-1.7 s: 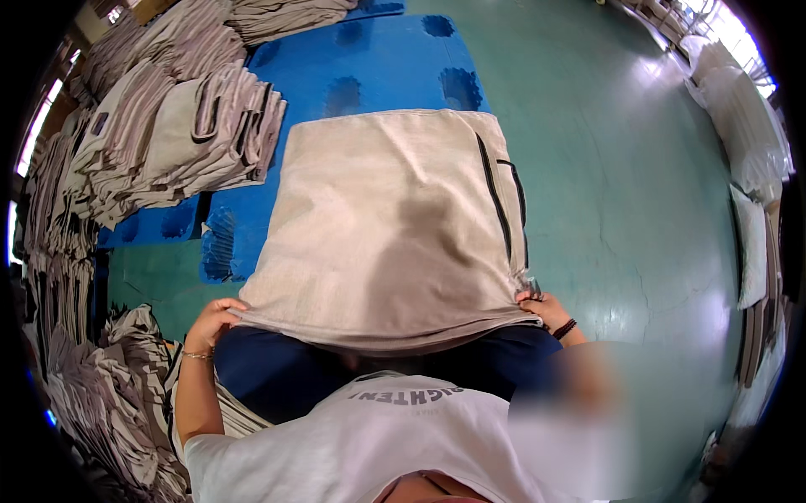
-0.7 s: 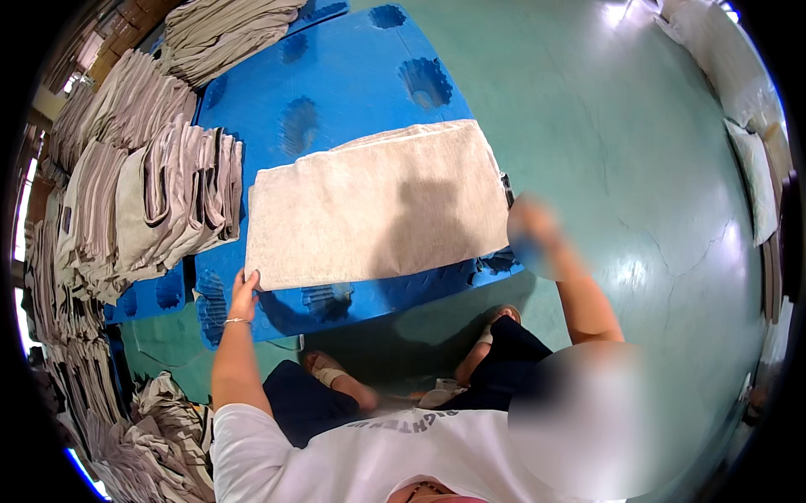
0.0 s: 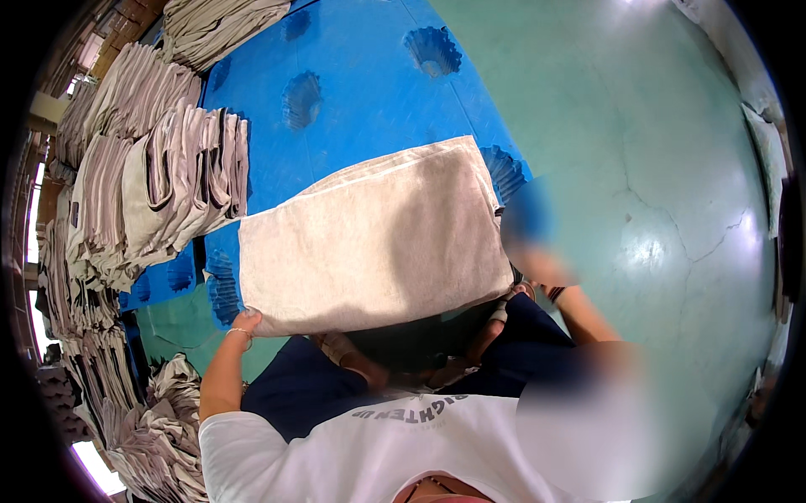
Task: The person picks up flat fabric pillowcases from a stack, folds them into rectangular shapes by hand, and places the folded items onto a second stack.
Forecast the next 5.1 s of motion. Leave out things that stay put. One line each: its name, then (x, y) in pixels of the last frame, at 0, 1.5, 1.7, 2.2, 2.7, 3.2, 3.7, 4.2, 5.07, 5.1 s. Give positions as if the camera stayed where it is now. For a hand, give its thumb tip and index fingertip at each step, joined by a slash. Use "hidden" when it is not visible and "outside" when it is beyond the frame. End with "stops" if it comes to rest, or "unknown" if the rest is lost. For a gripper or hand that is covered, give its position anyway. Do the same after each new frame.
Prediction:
beige pillowcase with black trim: (375, 245) (373, 236) (377, 236) (375, 238) (384, 228) (380, 228) (374, 230) (426, 204) stops
small metal thread snips: hidden (431, 146) (478, 158) (448, 190) (411, 220) (380, 245) (371, 240) hidden hidden hidden
right hand: (520, 245)/(517, 252) (426, 157)/(430, 153) (473, 160)/(479, 160) (444, 203)/(446, 183) (497, 160)/(492, 150) (367, 242)/(361, 229) (352, 239)/(348, 228) (500, 162)/(491, 163) (487, 208)/(487, 195) (487, 208)/(480, 198)

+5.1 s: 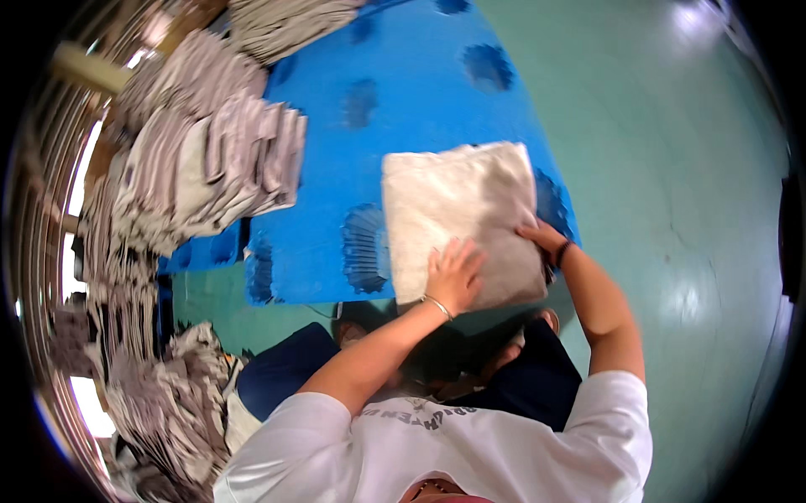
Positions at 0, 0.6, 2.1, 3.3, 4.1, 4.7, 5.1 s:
beige pillowcase with black trim: (462, 220) (456, 250) (206, 142) (199, 148) stops
beige pillowcase with black trim: hidden (264, 445) (264, 445) (264, 445) (264, 445) (264, 445) (285, 460)
small metal thread snips: hidden hidden (556, 246) (539, 253) (514, 255) (512, 252) (521, 253)
left hand: (478, 281)/(481, 255) (433, 309)/(469, 311) (207, 171)/(216, 174) (253, 299)/(256, 300) (366, 471)/(342, 454) (352, 454)/(331, 457) (329, 456)/(318, 458)
right hand: (519, 229)/(515, 219) (527, 256)/(516, 255) (554, 222)/(551, 222) (534, 236)/(529, 235) (498, 239)/(496, 240) (496, 242)/(493, 244) (502, 239)/(500, 239)

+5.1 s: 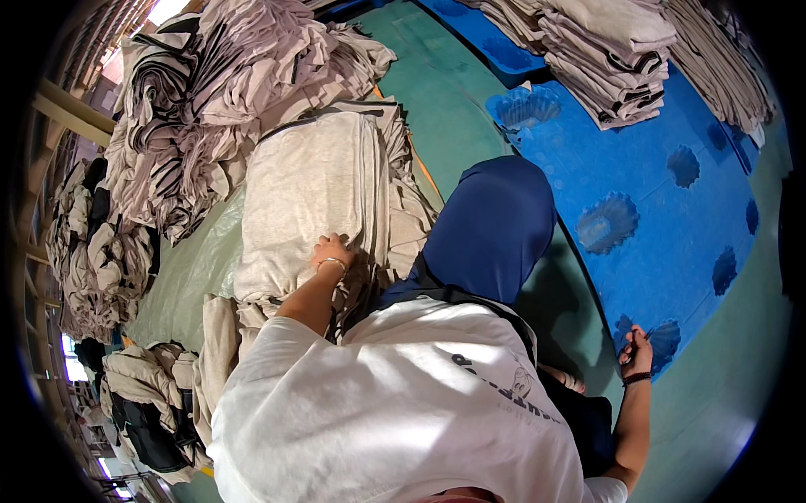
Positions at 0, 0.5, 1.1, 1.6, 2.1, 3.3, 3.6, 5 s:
beige pillowcase with black trim: (302, 201) (304, 200) (291, 180) (359, 151) (542, 35) (651, 237) (649, 250) (649, 250)
small metal thread snips: (631, 348) (634, 349) hidden hidden hidden hidden hidden (562, 346)
left hand: (350, 251)/(336, 239) (315, 228)/(312, 226) (276, 173)/(293, 165) (238, 64)/(294, 9) unknown
right hand: (638, 330)/(637, 327) (642, 333)/(640, 330) (608, 277)/(615, 258) (500, 154)/(532, 93) (637, 170)/(641, 164) (575, 345)/(576, 339) (562, 346)/(562, 338) (558, 349)/(558, 343)

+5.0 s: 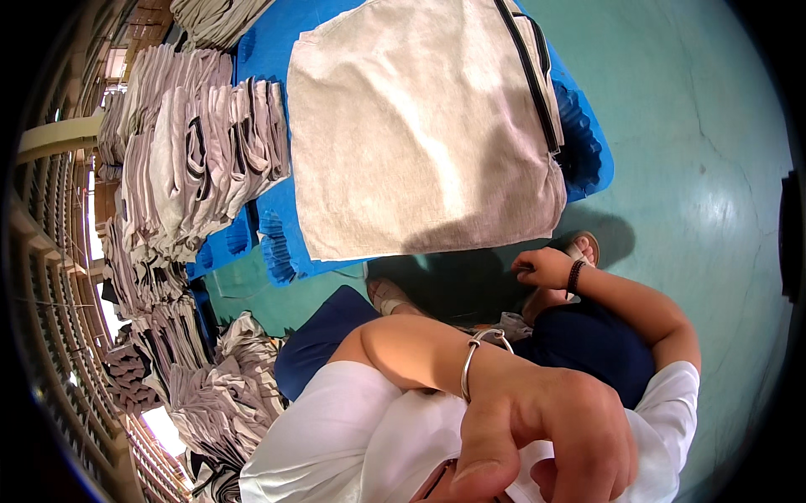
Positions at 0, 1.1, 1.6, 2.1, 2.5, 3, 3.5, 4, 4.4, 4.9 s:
beige pillowcase with black trim: (422, 132) (422, 132) (430, 148) (430, 169) (439, 149) (437, 132) (433, 132) stops
small metal thread snips: (521, 268) hidden (562, 214) hidden hidden hidden hidden hidden (497, 166) (483, 118)
left hand: (464, 490)/outside (540, 496)/(557, 482) outside/(533, 498) outside (490, 228)/(474, 223) (491, 218)/(491, 212) (472, 147)/(448, 114) (480, 159)/(481, 148) (475, 152)/(475, 143) (467, 123)/(470, 109)
right hand: (521, 279)/(517, 270) (556, 213)/(557, 211) (539, 218)/(542, 218) (504, 304)/(500, 295) (529, 282)/(530, 280) (527, 93)/(532, 88) (477, 214)/(469, 203) (494, 229)/(482, 219) (502, 180)/(497, 162) (508, 130)/(504, 118)

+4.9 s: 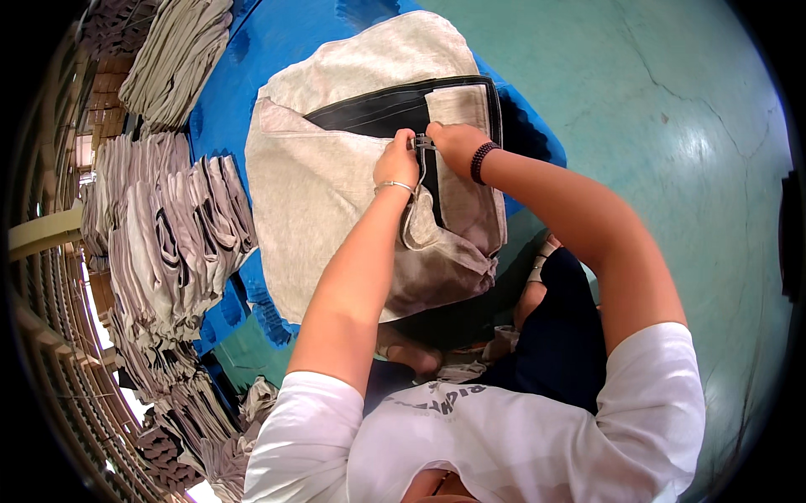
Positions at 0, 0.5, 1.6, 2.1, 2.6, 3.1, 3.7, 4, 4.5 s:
small metal thread snips: (422, 143) (424, 144) (454, 115) (513, 172) (494, 147) (417, 254) (448, 267) (462, 273) (466, 257)
left hand: (409, 152)/(409, 136) (405, 145)/(404, 146) (479, 289)/(480, 285) (464, 342)/(467, 339) (427, 247)/(427, 225) (396, 242)/(406, 225) (420, 213)/(414, 209) (379, 238)/(368, 231) (361, 253)/(356, 246)
right hand: (450, 148)/(442, 137) (449, 148)/(442, 138) (457, 129)/(456, 112) (510, 180)/(506, 169) (485, 160)/(488, 149) (441, 259)/(425, 249) (469, 280)/(453, 273) (477, 275)/(459, 269) (469, 267)/(462, 257)

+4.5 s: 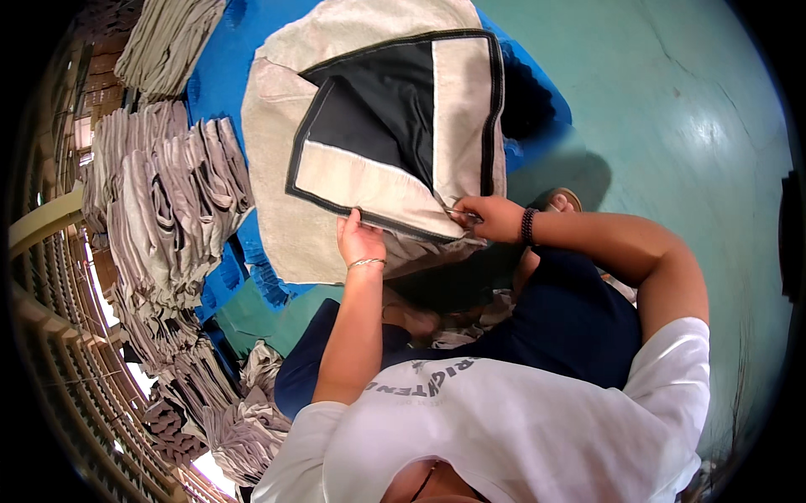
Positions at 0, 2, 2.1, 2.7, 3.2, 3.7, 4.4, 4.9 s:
small metal thread snips: (463, 215) (451, 201) (445, 203) (445, 220) (446, 226) (448, 227) (419, 136) (374, 70)
left hand: (355, 211)/(350, 204) (432, 224)/(445, 221) (430, 224)/(436, 219) (385, 184)/(376, 176) (395, 165)/(389, 165) (377, 161)/(369, 164) (363, 114)/(360, 112) (371, 125)/(367, 117)
right hand: (467, 226)/(459, 215) (458, 224)/(448, 197) (457, 228)/(439, 192) (461, 231)/(435, 212) (462, 236)/(437, 220) (465, 235)/(438, 222) (412, 145)/(401, 126) (377, 82)/(379, 75)

